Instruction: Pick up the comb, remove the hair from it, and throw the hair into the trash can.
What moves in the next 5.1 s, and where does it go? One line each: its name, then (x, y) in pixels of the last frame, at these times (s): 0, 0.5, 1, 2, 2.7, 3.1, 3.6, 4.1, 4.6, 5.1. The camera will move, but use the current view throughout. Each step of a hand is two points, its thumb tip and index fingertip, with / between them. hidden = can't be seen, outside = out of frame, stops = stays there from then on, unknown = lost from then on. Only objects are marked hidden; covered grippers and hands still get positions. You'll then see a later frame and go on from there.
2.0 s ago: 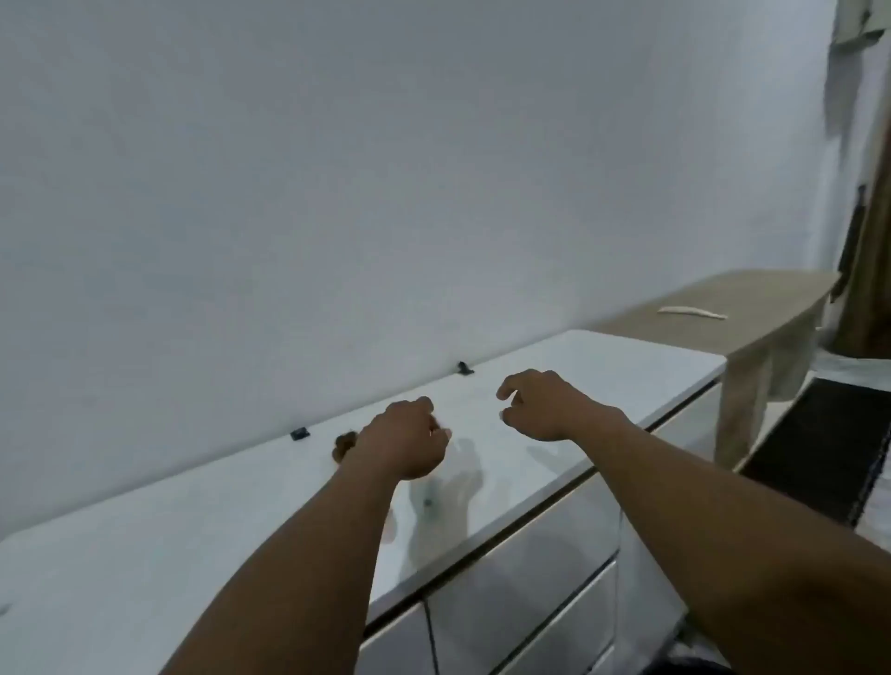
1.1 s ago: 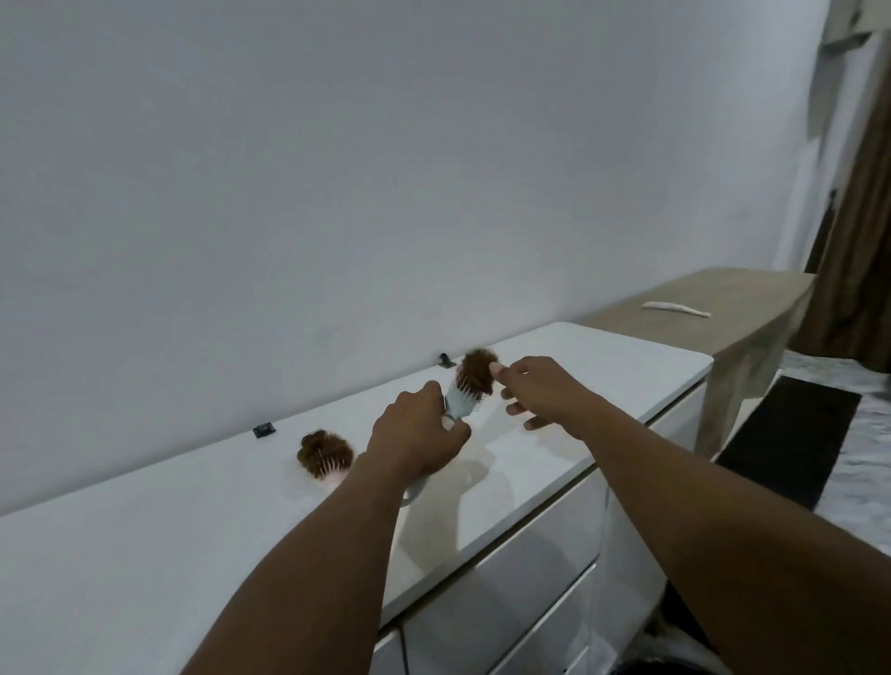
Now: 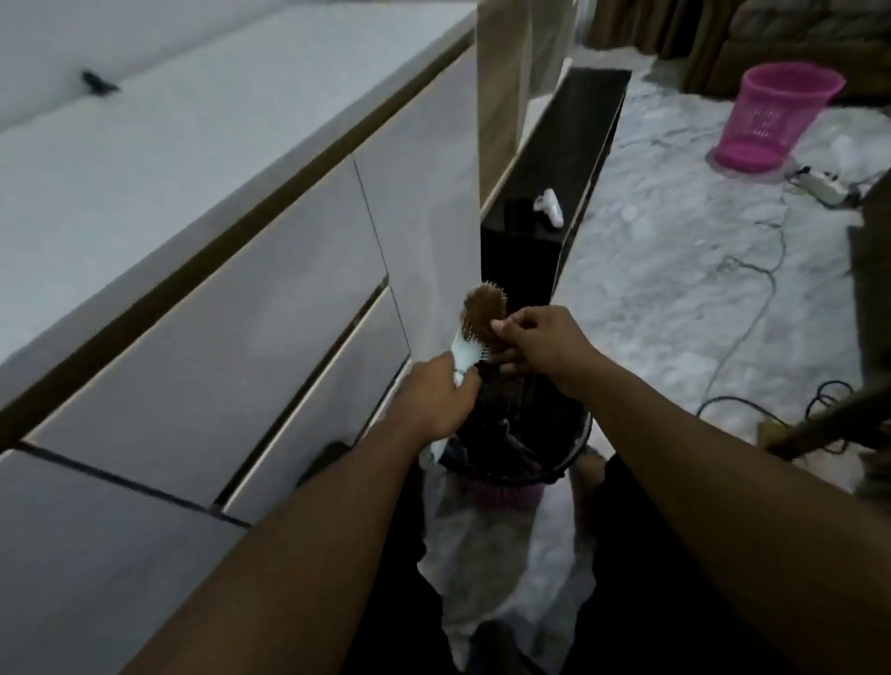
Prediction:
light blue hairbrush: (462, 362) (478, 386) (491, 390) (497, 392) (499, 388) (492, 383) (499, 386) stops
brown hair clump: (484, 313) (497, 348) (498, 343) (512, 349) (520, 345) (518, 346) (522, 351) (522, 349) (526, 360) (529, 358)
left hand: (475, 366)/(463, 383) (490, 383)/(487, 398) (498, 383)/(496, 400) (505, 384)/(499, 403) (507, 382)/(499, 396) (500, 379)/(492, 395) (507, 381)/(498, 395) stops
right hand: (495, 324)/(502, 336) (512, 358)/(507, 369) (499, 356)/(507, 355) (520, 356)/(523, 361) (511, 349)/(519, 354) (522, 348)/(522, 353) (527, 342)/(524, 344) (501, 355)/(516, 339) (529, 351)/(533, 346) (521, 345)/(518, 348)

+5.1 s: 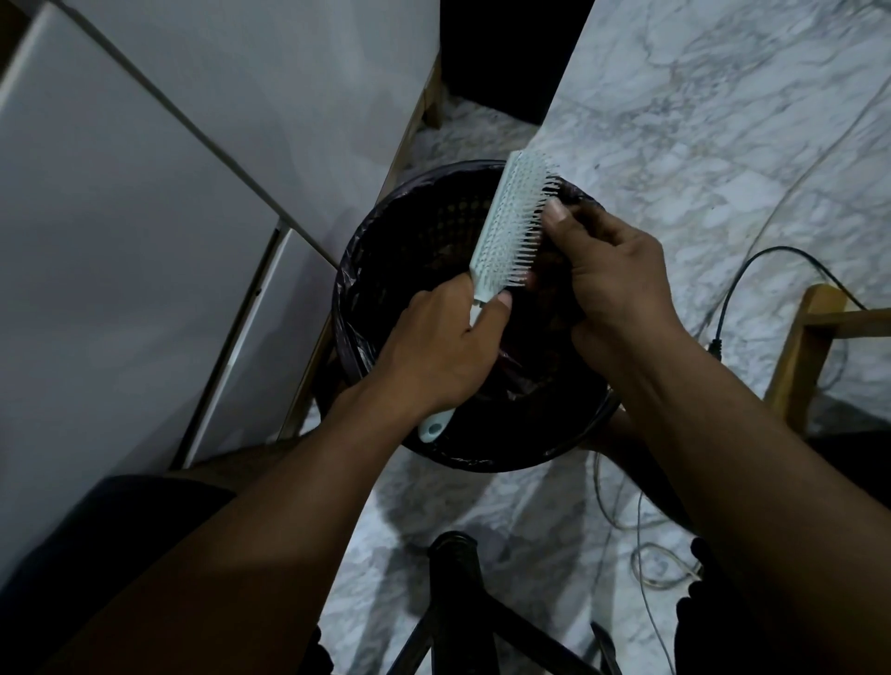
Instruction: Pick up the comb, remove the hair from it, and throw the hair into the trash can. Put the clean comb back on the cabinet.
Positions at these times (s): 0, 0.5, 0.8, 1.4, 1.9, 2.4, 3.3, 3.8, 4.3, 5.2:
light blue hairbrush: (483, 291) (447, 282) (465, 283) (472, 283) (494, 305) (485, 308) (469, 294) (462, 290) (429, 332) hidden
brown hair clump: (560, 250) (554, 278) hidden hidden hidden hidden hidden hidden hidden hidden
left hand: (503, 290)/(480, 327) (466, 279)/(445, 297) (486, 280)/(472, 300) (500, 281)/(483, 318) (526, 317)/(501, 344) (505, 320)/(480, 344) (488, 300)/(473, 328) (481, 296)/(466, 325) (449, 337)/(430, 338) unknown
right hand: (542, 211)/(531, 218) (546, 239)/(556, 238) (518, 211)/(535, 233) (574, 205)/(555, 228) (518, 224)/(554, 210) (596, 188)/(578, 214) (565, 169)/(537, 247) (562, 212)/(553, 243) (502, 296)/(501, 293) unknown

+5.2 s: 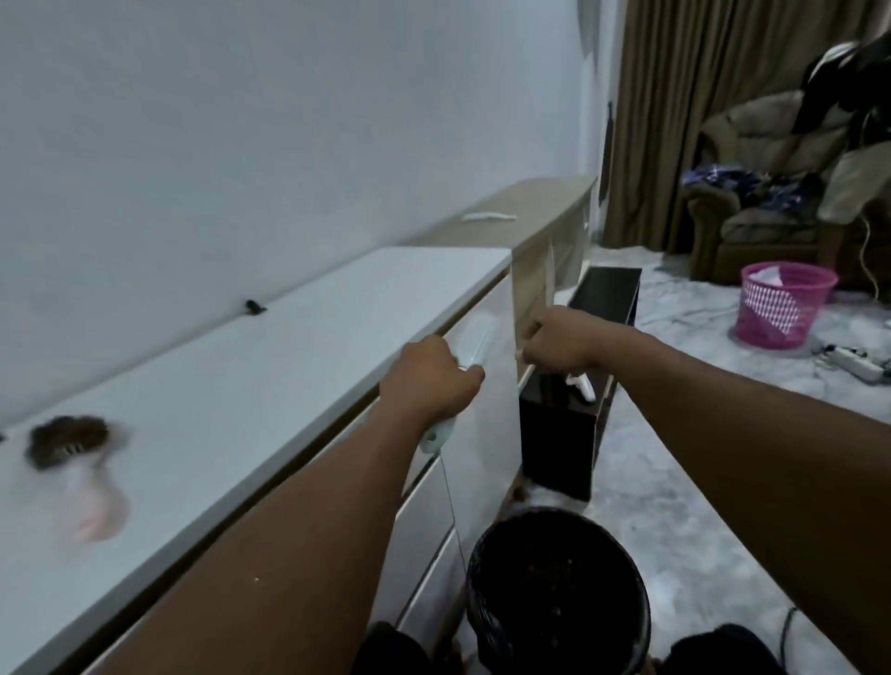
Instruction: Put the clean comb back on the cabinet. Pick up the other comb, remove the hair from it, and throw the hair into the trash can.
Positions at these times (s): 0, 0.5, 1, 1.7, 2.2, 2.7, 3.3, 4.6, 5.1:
light blue hairbrush: (462, 365) (357, 279) (207, 320) (230, 379) (229, 387) (229, 387) (229, 387) (229, 387) hidden
pink hairbrush: (81, 480) (81, 480) (81, 480) (81, 480) (81, 480) (105, 486) (78, 432) (521, 525) (510, 576)
brown hair clump: (67, 438) (67, 438) (67, 438) (67, 438) (67, 438) (67, 438) (70, 374) (530, 481) (522, 536)
left hand: (477, 366)/(449, 370) (369, 281)/(343, 289) (216, 327)/(195, 332) (237, 364)/(215, 367) (160, 361)/(135, 361) (104, 468)/(64, 465) (63, 425)/(34, 435) (527, 517)/(514, 551) (521, 570)/(509, 591)
right hand: (516, 356)/(528, 351) (416, 273)/(430, 249) (279, 301)/(296, 279) (263, 343)/(275, 329) (236, 325)/(253, 311) (149, 372)/(176, 359) (131, 368)/(158, 354) (550, 496)/(551, 501) (532, 536)/(549, 547)

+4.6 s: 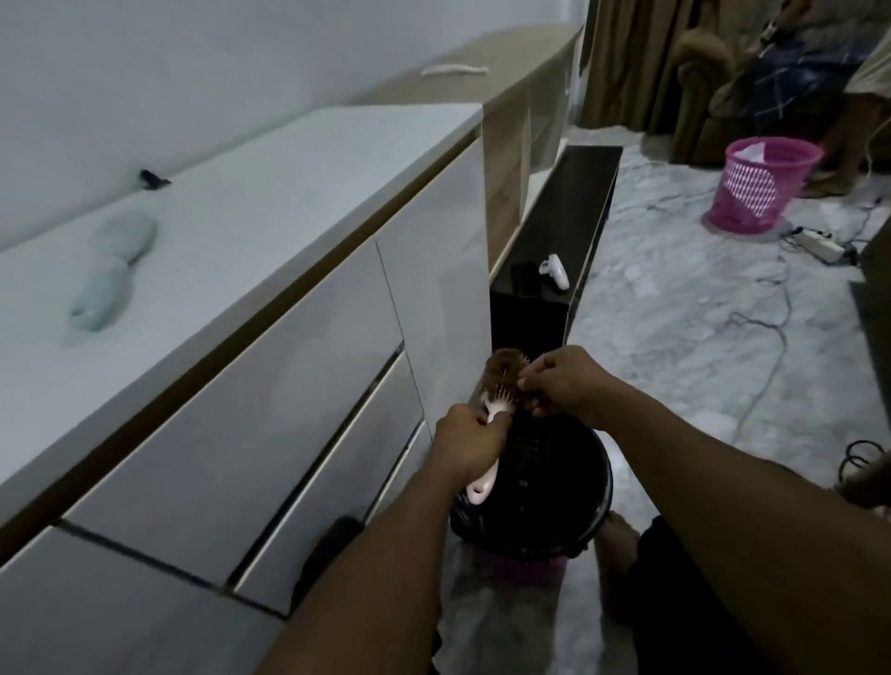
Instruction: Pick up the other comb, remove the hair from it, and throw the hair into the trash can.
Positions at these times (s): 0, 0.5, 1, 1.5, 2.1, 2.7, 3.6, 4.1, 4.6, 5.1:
pink hairbrush: (494, 418) (482, 458) (500, 462) (509, 448) (518, 450) (515, 449) stops
brown hair clump: (504, 373) (493, 424) (508, 432) (521, 418) (536, 413) (538, 423) (544, 421) (551, 426) hidden hidden
left hand: (501, 410)/(487, 445) (493, 458)/(480, 477) (509, 459)/(503, 472) (519, 449)/(512, 455) (527, 453)/(516, 455) (524, 449)/(513, 455) (527, 447)/(517, 457) (522, 449)/(514, 462) stops
right hand: (525, 387)/(527, 392) (504, 426)/(520, 435) (520, 445)/(519, 449) (513, 420)/(525, 426) (518, 404)/(527, 417) (544, 416)/(547, 423) (539, 399)/(536, 409) (564, 400)/(560, 412) (516, 413)/(521, 422) (535, 408)/(539, 415)

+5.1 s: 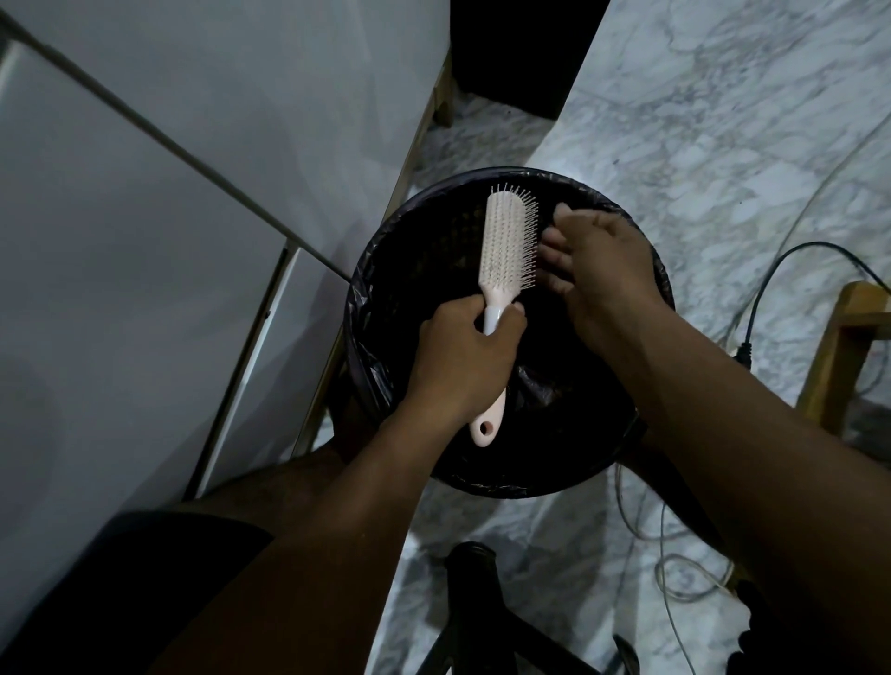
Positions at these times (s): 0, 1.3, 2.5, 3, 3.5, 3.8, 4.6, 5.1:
pink hairbrush: (494, 312) (500, 315) (486, 319) (498, 315) (503, 328) (511, 326) (506, 328) (512, 339)
left hand: (517, 302)/(494, 348) (515, 325)/(494, 351) (505, 322)/(495, 348) (512, 326)/(499, 350) (516, 338)/(497, 358) (524, 339)/(506, 360) (517, 342)/(498, 363) (530, 352)/(503, 363)
right hand: (550, 208)/(556, 220) (528, 216)/(539, 251) (467, 300)/(503, 223) (508, 237)/(521, 222) (526, 225)/(534, 224) (580, 193)/(578, 228) (518, 219)/(527, 217) (621, 196)/(592, 253)

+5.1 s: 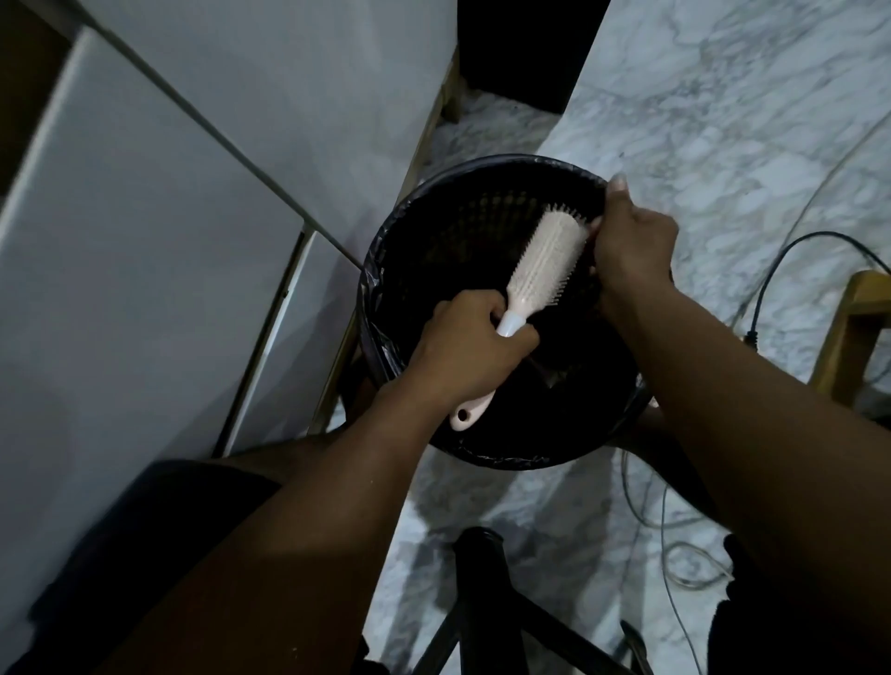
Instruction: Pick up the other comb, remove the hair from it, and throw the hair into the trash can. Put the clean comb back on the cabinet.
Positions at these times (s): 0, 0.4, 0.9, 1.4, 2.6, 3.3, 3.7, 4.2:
pink hairbrush: (515, 316) (499, 328) (617, 277) hidden hidden hidden hidden hidden
left hand: (533, 328)/(507, 339) (527, 331)/(481, 350) (716, 259)/(561, 359) unknown
right hand: (619, 179)/(592, 233) (573, 255)/(588, 275) unknown

